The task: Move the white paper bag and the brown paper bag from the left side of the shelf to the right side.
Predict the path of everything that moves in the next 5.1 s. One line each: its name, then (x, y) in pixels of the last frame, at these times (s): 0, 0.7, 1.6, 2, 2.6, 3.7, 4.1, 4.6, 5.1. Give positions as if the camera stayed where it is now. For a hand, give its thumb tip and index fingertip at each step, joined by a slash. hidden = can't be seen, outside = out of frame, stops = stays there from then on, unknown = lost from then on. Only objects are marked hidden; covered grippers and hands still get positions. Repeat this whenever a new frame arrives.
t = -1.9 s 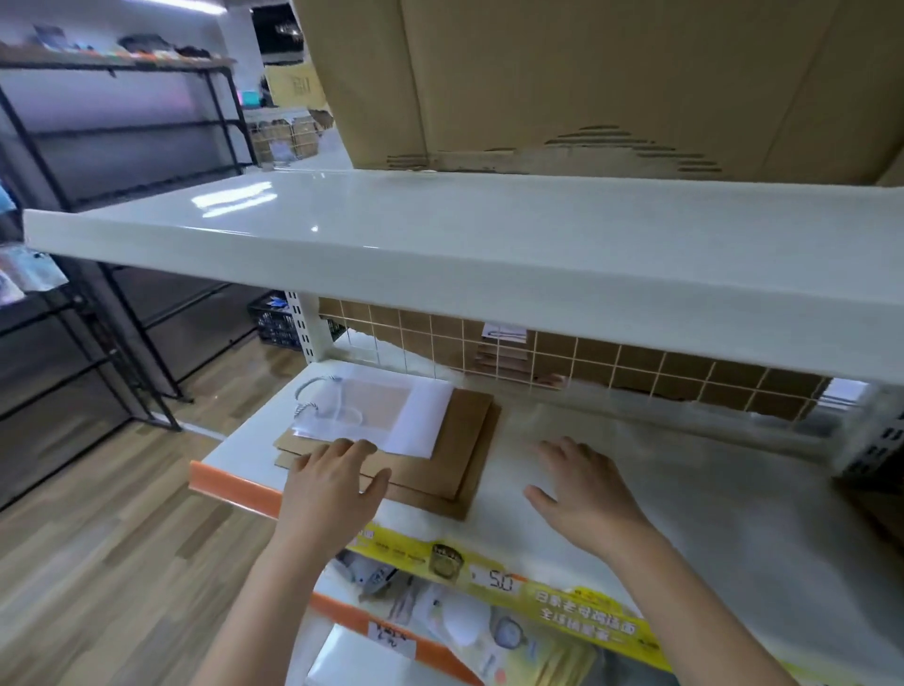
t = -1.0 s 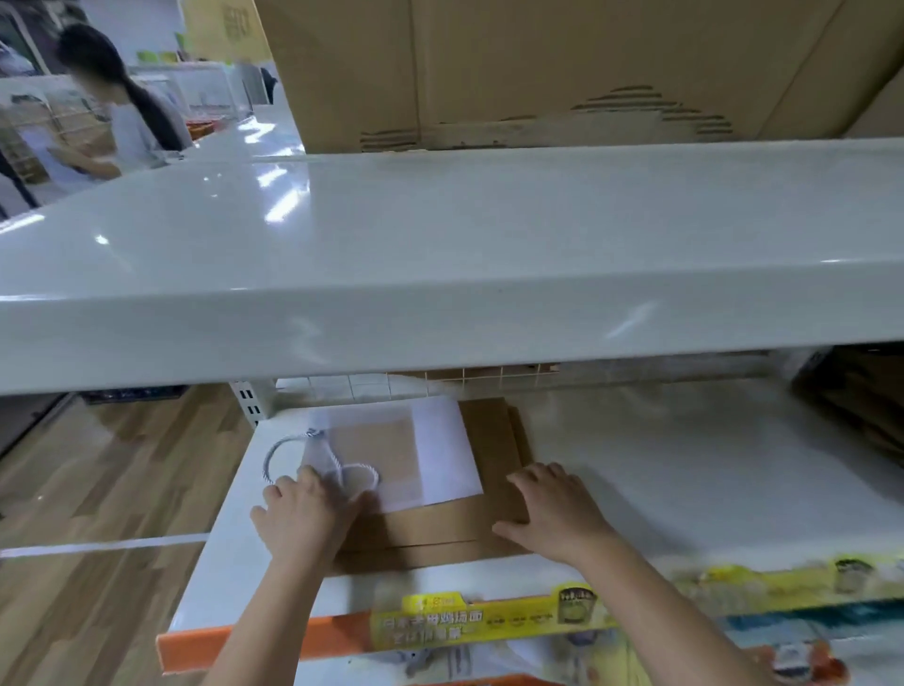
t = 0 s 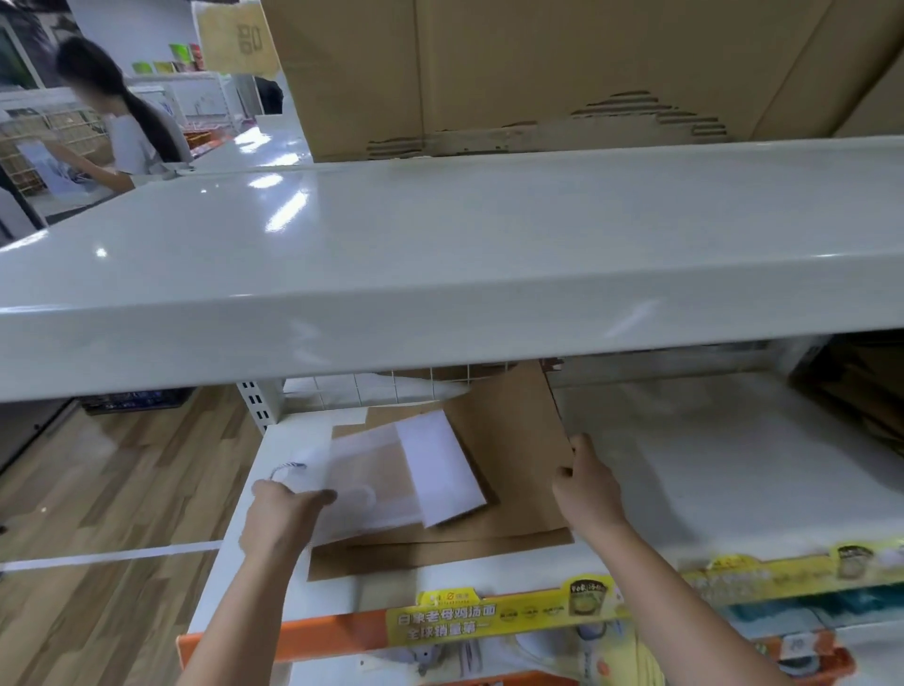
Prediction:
white paper bag: (398, 478) (435, 498) (637, 483) (729, 447) (830, 407) outside outside outside outside
brown paper bag: (463, 464) (513, 452) (754, 483) (865, 464) outside outside outside outside outside
left hand: (330, 497)/(291, 502) (337, 490)/(343, 478) (563, 507)/(558, 489) (658, 460)/(660, 443) (764, 413)/(791, 400) outside outside outside outside
right hand: (566, 472)/(566, 443) (603, 476)/(601, 453) outside outside outside outside outside outside outside

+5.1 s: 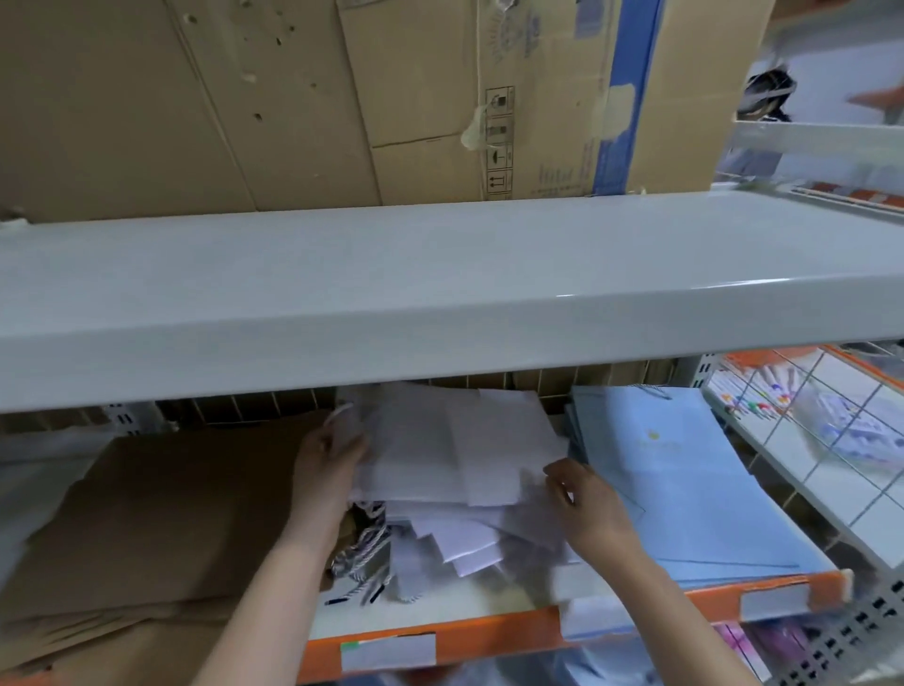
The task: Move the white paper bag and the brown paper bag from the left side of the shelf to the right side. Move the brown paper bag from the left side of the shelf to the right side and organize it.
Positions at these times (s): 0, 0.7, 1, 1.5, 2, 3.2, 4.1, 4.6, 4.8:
white paper bag: (446, 444) (474, 449) stops
left hand: (367, 438)/(357, 415) (427, 454)/(376, 412) (384, 462)/(353, 436) (211, 537)/(188, 506) outside outside outside outside outside
right hand: (551, 481)/(544, 472) (539, 492)/(543, 471) (514, 476)/(525, 438) (365, 519)/(380, 471) (99, 653)/(134, 587) outside outside outside outside

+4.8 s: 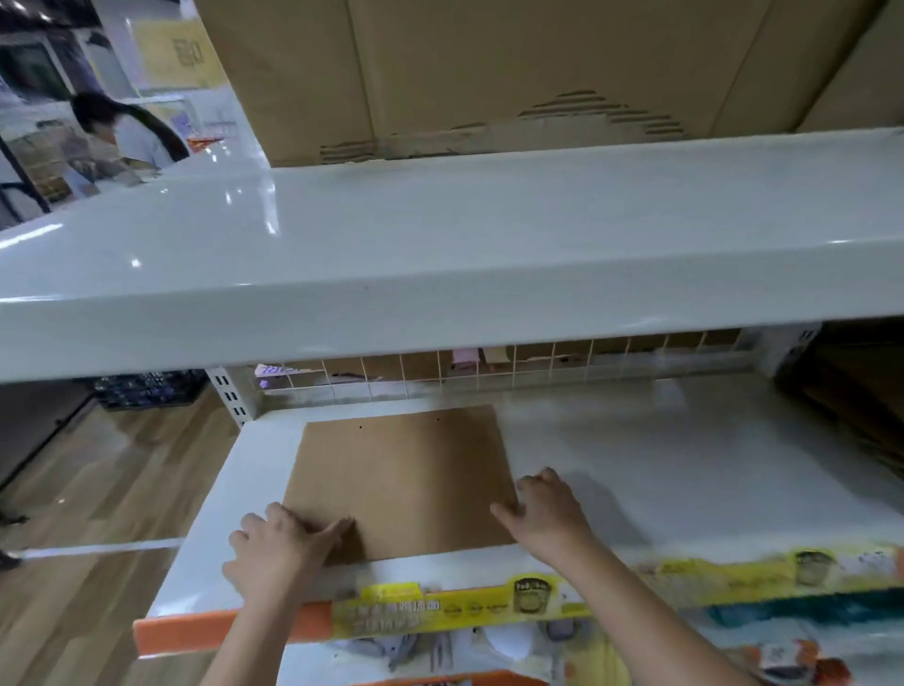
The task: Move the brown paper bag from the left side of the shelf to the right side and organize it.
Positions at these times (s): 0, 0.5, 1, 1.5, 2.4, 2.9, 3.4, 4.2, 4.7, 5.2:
brown paper bag: (401, 481) (404, 482) (489, 456) (692, 485) (875, 436) outside outside outside (894, 439) (892, 450)
stack of brown paper bags: (855, 393) (855, 393) (855, 393) (855, 393) (855, 393) (855, 393) (855, 393) outside outside outside
left hand: (346, 514)/(282, 526) (323, 491)/(284, 507) (390, 467)/(377, 494) (615, 513)/(588, 527) (800, 433)/(772, 436) outside/(854, 419) outside/(868, 438) outside/(896, 444) outside/(872, 446) outside/(823, 436)
right hand: (490, 502)/(517, 500) (492, 502)/(511, 487) (621, 480)/(629, 451) outside outside outside outside outside outside outside

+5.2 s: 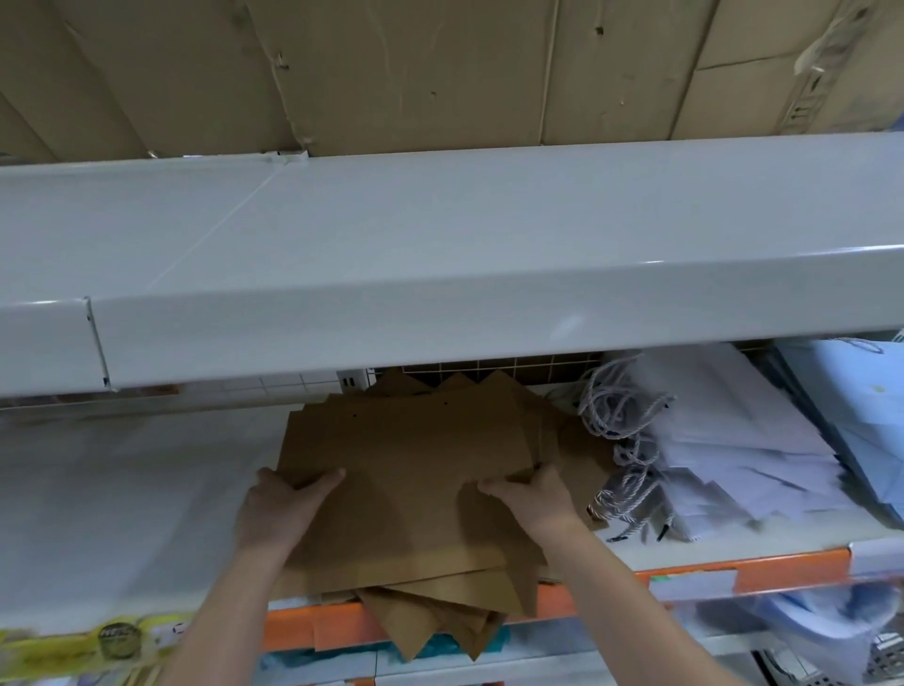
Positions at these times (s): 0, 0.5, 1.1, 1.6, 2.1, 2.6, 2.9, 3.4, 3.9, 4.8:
brown paper bag: (407, 488) (408, 423) (415, 466) (398, 525) (408, 506) (440, 477) (489, 437) (529, 429) (481, 462) (471, 457)
stack of brown paper bags: (421, 512) (423, 490) (423, 500) (414, 518) (415, 514) (444, 499) (469, 481) (497, 476) (474, 490) (454, 497)
left hand: (340, 466)/(284, 480) (312, 412)/(268, 385) (331, 439)/(297, 456) (320, 484)/(283, 512) (327, 450)/(287, 458) (335, 430)/(316, 429) (300, 467)/(290, 475) (262, 480)/(261, 475) (302, 464)/(301, 450) (266, 566)/(252, 565)
right hand: (477, 477)/(521, 471) (517, 432)/(539, 379) (503, 443)/(527, 437) (488, 490)/(524, 471) (482, 492)/(516, 437) (522, 443)/(540, 411) (570, 420)/(589, 394) (610, 404)/(631, 378) (561, 443)/(574, 419) (550, 442)/(559, 421)

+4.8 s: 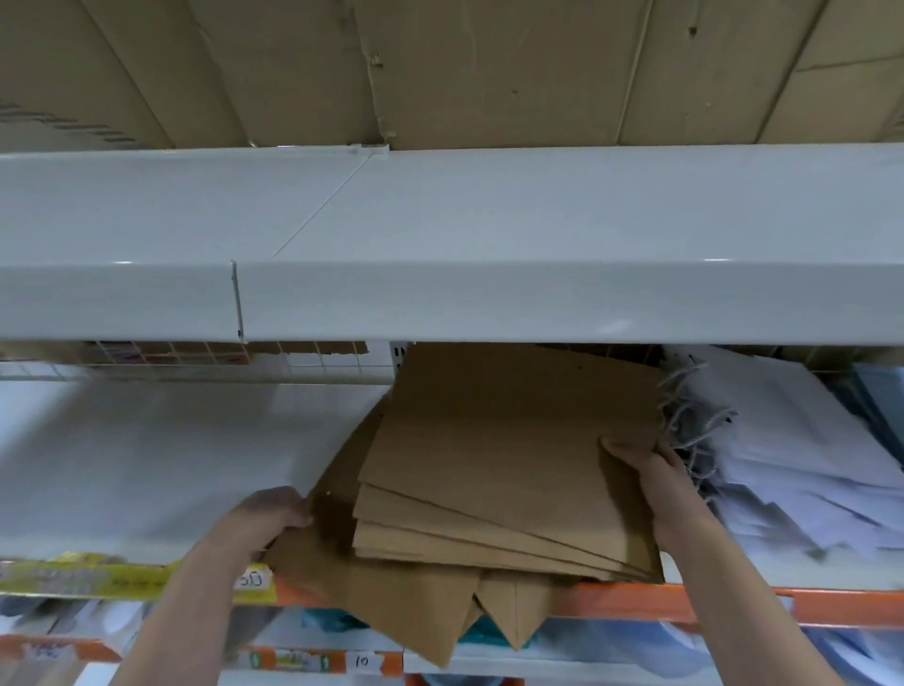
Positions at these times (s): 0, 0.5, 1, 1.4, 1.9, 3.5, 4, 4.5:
brown paper bag: (518, 450) (504, 481) (398, 477) (443, 456) (475, 467) (425, 471) (421, 474) (461, 456)
stack of brown paper bags: (497, 488) (489, 503) (421, 501) (454, 490) (482, 494) (435, 493) (429, 495) (461, 482)
left hand: (321, 528)/(308, 527) (315, 420)/(325, 416) (313, 467)/(310, 471) (360, 443)/(354, 452) (400, 454)/(385, 460) (352, 462)/(362, 468) unknown
right hand: (600, 444)/(611, 424) (581, 453)/(590, 431) (481, 459)/(501, 434) (531, 424)/(552, 398) (562, 424)/(591, 404) (511, 453)/(569, 430) (523, 445)/(594, 448) (561, 454)/(580, 440)

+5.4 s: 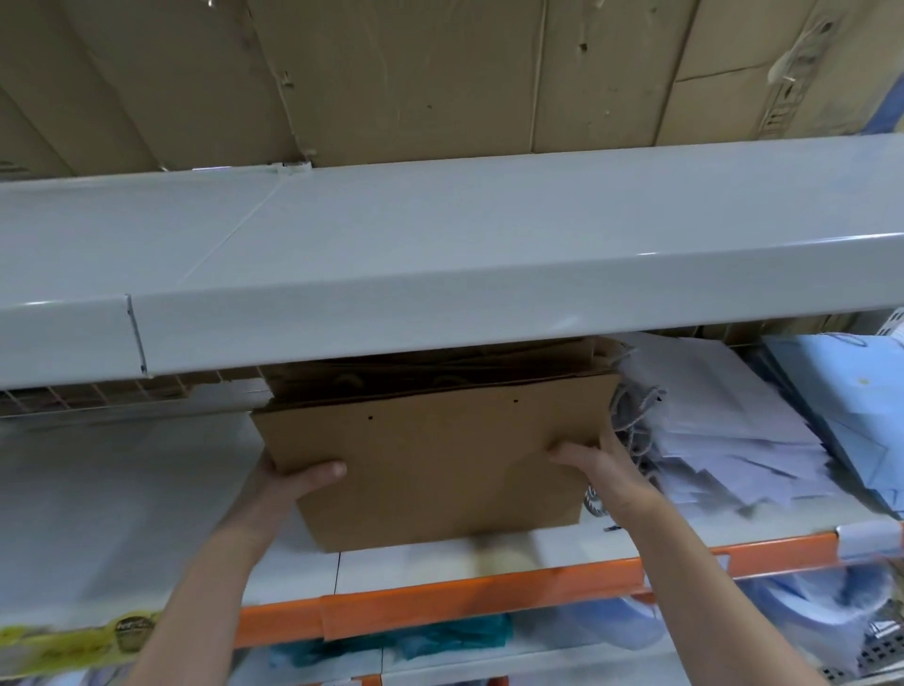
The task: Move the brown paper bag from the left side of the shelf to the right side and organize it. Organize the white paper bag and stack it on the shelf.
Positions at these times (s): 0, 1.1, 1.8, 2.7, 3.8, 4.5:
white paper bag: (713, 389) (713, 389) (713, 389) (713, 389) (734, 389) (732, 413)
brown paper bag: (442, 464) (380, 488) (335, 504) (337, 479) (867, 373) (867, 373)
stack of brown paper bags: (441, 441) (381, 455) (342, 512) (338, 492) (806, 395) (806, 395)
stack of white paper bags: (718, 426) (718, 426) (718, 426) (718, 426) (762, 428) (744, 442)
left hand: (347, 479)/(327, 431) (311, 486)/(286, 460) (312, 472)/(301, 488) (331, 445)/(301, 418) (724, 438)/(648, 418) (653, 398)/(623, 389)
right hand: (548, 456)/(552, 404) (509, 482)/(505, 436) (464, 468)/(483, 464) (487, 419)/(498, 400) (712, 384)/(730, 366) (761, 408)/(779, 400)

